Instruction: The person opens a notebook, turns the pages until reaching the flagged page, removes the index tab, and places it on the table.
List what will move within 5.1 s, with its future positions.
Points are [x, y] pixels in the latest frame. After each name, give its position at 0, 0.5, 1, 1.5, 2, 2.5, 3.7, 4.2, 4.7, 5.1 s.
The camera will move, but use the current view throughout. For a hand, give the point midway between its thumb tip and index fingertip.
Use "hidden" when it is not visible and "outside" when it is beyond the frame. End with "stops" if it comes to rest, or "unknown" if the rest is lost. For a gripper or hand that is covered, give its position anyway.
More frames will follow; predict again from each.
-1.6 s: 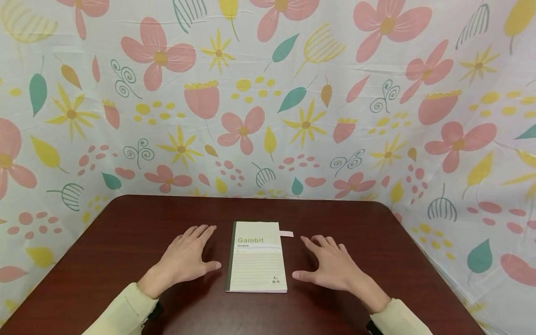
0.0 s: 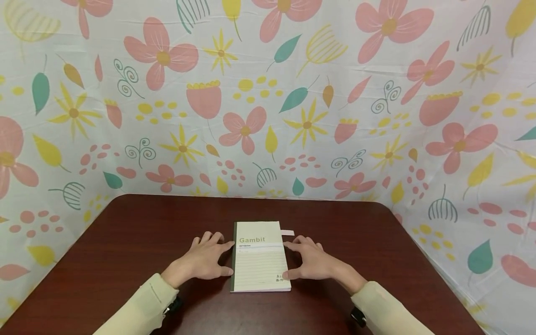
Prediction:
pale green Gambit notebook: [260, 256] [260, 254] [259, 251] [258, 251] [256, 253] [254, 254] [235, 253] stops
left hand: [242, 258] [242, 258] [239, 251] [228, 233] [218, 228] [212, 224] [200, 227] [196, 236] [194, 241] [194, 242]
right hand: [292, 259] [292, 250] [287, 240] [273, 230] [254, 229] [243, 237] [237, 252] [251, 252] [277, 257] [284, 264]

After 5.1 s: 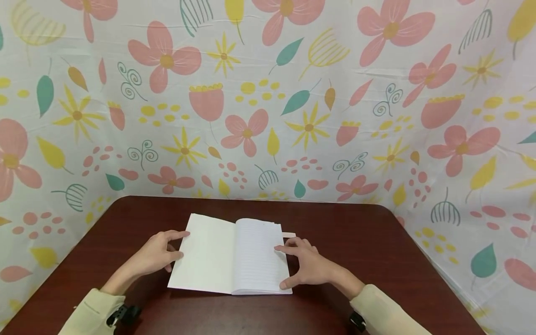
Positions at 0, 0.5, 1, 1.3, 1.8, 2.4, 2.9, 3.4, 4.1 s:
right hand: [285, 266] [285, 267] [281, 267] [276, 261] [267, 259] [260, 256] [254, 251] [245, 249] [231, 245]

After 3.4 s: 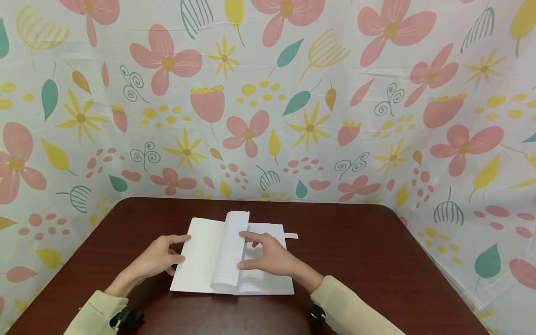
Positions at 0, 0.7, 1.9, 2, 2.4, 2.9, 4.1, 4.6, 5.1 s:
right hand: [246, 250] [233, 246] [244, 259] [250, 257] [279, 258] [295, 267] [298, 268] [296, 269] [292, 268]

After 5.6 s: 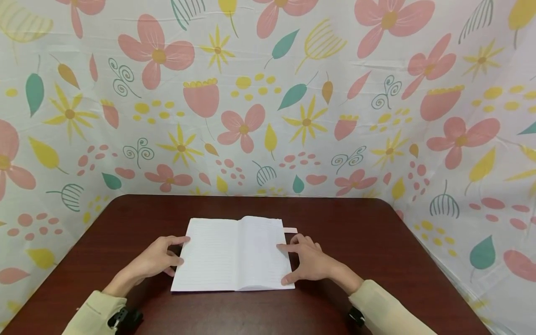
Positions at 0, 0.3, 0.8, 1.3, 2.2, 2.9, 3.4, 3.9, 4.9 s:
right hand: [288, 263] [287, 260] [282, 259] [280, 257] [267, 253] [258, 261] [253, 252] [256, 234] [238, 241]

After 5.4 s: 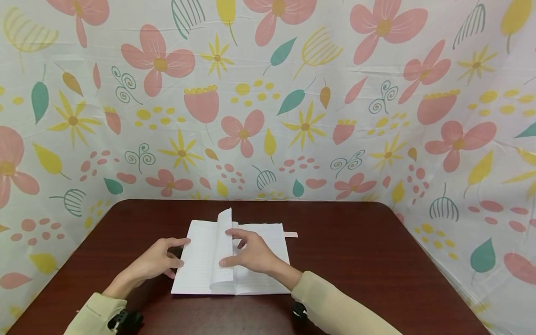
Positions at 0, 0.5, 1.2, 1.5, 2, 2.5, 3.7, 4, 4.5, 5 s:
right hand: [231, 247] [226, 243] [221, 238] [217, 248] [219, 256] [246, 257] [293, 266] stops

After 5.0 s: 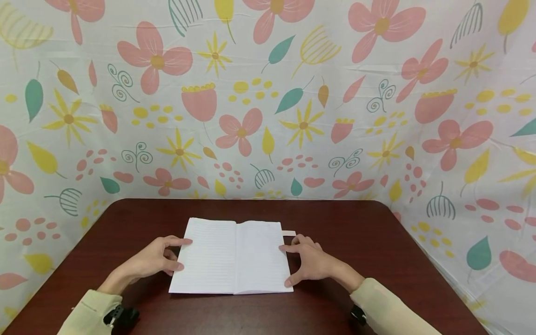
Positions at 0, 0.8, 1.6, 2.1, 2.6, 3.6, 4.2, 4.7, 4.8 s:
right hand: [290, 266] [286, 262] [286, 249] [290, 243] [285, 238] [261, 236] [250, 238] [241, 236] [239, 238]

